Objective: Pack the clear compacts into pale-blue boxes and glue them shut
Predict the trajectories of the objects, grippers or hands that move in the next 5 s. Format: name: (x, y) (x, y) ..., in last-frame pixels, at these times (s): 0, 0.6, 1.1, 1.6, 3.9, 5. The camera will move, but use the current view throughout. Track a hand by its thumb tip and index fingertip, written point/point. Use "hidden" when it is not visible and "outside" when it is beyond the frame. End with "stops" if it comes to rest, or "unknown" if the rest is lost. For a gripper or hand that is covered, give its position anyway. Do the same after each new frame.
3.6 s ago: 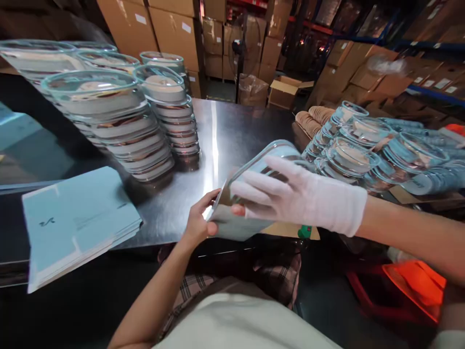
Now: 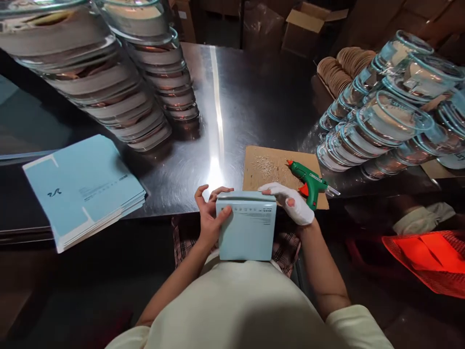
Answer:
pale-blue cardboard box: (246, 227) (242, 220) (233, 167) (218, 108) (213, 111) (213, 111)
pale-blue cardboard box: (82, 188) (82, 188) (82, 188) (82, 188) (246, 214) (250, 215)
green hot glue gun: (308, 181) (308, 181) (308, 181) (308, 181) (308, 181) (320, 188)
left hand: (231, 207)/(214, 187) (230, 203)/(234, 201) (192, 175)/(170, 154) (70, 173)/(34, 185) unknown
right hand: (277, 202)/(260, 191) (263, 208)/(265, 201) (247, 170)/(260, 150) (228, 111)/(237, 112) (265, 216)/(260, 201) (297, 203)/(297, 202)

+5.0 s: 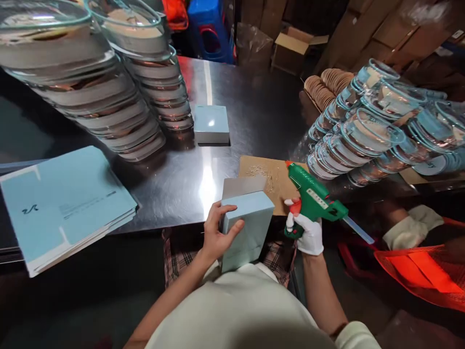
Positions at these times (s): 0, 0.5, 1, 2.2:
green hot glue gun: (312, 198) (307, 193) (303, 189) (296, 185)
left hand: (239, 220)/(234, 210) (242, 224)/(237, 213) (230, 224)/(223, 213) (224, 225)/(219, 213)

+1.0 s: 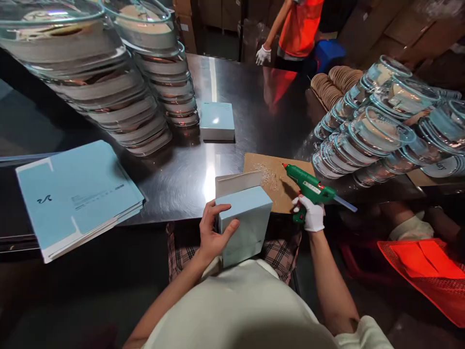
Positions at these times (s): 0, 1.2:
right hand: (299, 195)/(297, 200) (304, 181)/(305, 195)

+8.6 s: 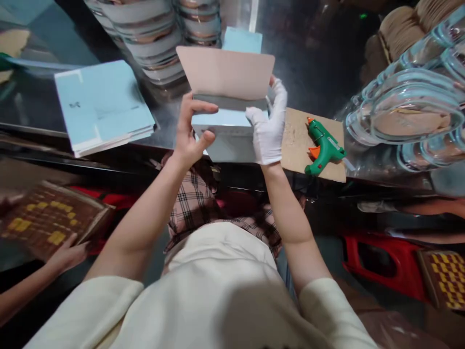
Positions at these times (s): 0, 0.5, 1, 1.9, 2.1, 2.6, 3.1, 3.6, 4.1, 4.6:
pale-blue cardboard box: (229, 118) (227, 125) (228, 119) (264, 161) (264, 160) (259, 157) (265, 162) (251, 161) (282, 107) (285, 54)
green hot glue gun: (324, 145) (324, 145) (327, 148) (289, 175) (286, 165) (343, 147) (341, 131) stops
left hand: (210, 132)/(213, 110) (221, 146)/(209, 127) (219, 130)/(209, 119) (265, 160)/(262, 151) (264, 160)/(260, 150) (253, 156)/(248, 147) (255, 154)/(248, 148) (249, 144)/(246, 146) (230, 116)/(212, 85) (256, 74)/(255, 56)
right hand: (250, 107)/(268, 75) (262, 113)/(272, 94) (320, 161)/(326, 165) (275, 180)/(281, 185) (276, 174)/(281, 178) (326, 153)/(323, 161) (291, 137)/(290, 138) (273, 159)/(266, 150) (297, 110)/(308, 98) (293, 58)/(295, 57)

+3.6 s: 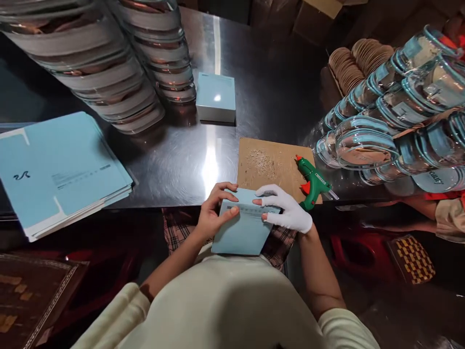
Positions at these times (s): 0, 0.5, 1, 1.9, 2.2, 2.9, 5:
pale-blue cardboard box: (243, 223) (261, 157) (255, 94) (254, 100) stops
pale-blue cardboard box: (62, 172) (62, 172) (62, 172) (62, 172) outside (208, 221) hidden
left hand: (238, 207)/(234, 202) (216, 187)/(193, 152) (231, 113)/(227, 97) (46, 153)/outside outside (182, 215)/(188, 202) unknown
right hand: (262, 215)/(254, 203) (275, 161)/(283, 143) (262, 98)/(264, 94) unknown

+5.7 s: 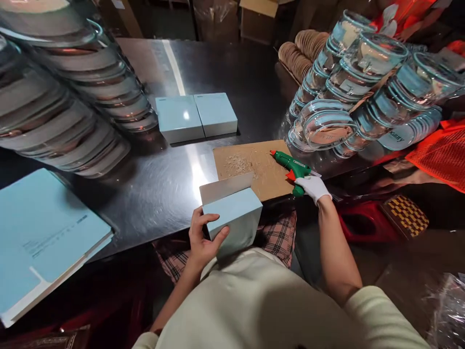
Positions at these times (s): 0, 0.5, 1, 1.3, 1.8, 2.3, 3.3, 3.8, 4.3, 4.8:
pale-blue cardboard box: (232, 219) (242, 215) (240, 218) (238, 216) (243, 216) (238, 226) (217, 208) (219, 196) (213, 184) (220, 187)
green hot glue gun: (294, 170) (298, 183) (261, 211) (294, 186) (287, 167) stops
clear oval glass container: (327, 126) (327, 126) (327, 126) (327, 126) (327, 126) (327, 126) (324, 125) (333, 130) (257, 154) (219, 186)
left hand: (225, 225)/(216, 218) (233, 211)/(224, 204) (237, 215)/(228, 208) (230, 216)/(220, 209) (233, 219)/(223, 211) (224, 218)/(220, 215) (211, 214)/(180, 192) (220, 211)/(176, 183) (212, 217)/(185, 167) (202, 222)/(199, 197)
right hand: (293, 179)/(299, 180) (280, 201)/(279, 198) (256, 219)/(264, 219) (279, 195)/(283, 198) (264, 180)/(266, 175) (252, 218)/(243, 204) (326, 127)/(331, 114) (329, 131)/(346, 105) (280, 173)/(255, 129) (247, 190)/(231, 179)

